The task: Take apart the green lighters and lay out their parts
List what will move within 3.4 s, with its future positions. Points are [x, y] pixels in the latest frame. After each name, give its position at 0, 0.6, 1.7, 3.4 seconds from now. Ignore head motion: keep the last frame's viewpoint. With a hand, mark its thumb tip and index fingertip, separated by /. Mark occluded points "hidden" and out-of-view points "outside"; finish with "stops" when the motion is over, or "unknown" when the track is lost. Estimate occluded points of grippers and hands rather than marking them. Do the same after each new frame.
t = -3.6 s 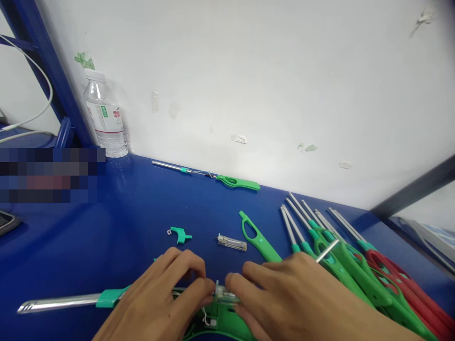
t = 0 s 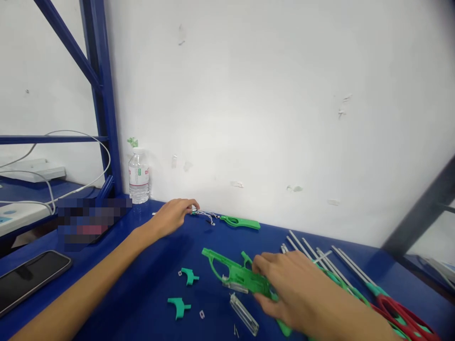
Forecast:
metal lighter nozzle with teal collar and wires: [191, 210] [183, 219] [184, 219] [190, 217]
green lighter casing half with inner ribs: [240, 275] [237, 237] [238, 232] [238, 232]
smooth green lighter casing cover: [252, 266] [252, 266] [237, 239] [240, 231]
left hand: [199, 215]/[198, 209] [194, 226]/[194, 219] [194, 220]/[191, 214] [204, 222]/[204, 215]
right hand: [260, 295]/[260, 282] [253, 245]/[258, 241] [253, 244]/[255, 234] [299, 298]/[303, 308]

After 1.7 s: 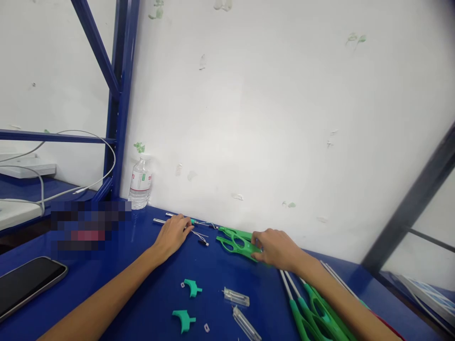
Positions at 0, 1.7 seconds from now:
metal lighter nozzle with teal collar and wires: [183, 228] [192, 226]
left hand: [194, 229]/[191, 223] [206, 232]/[206, 225]
right hand: [253, 256]/[255, 246] [296, 311]/[299, 321]

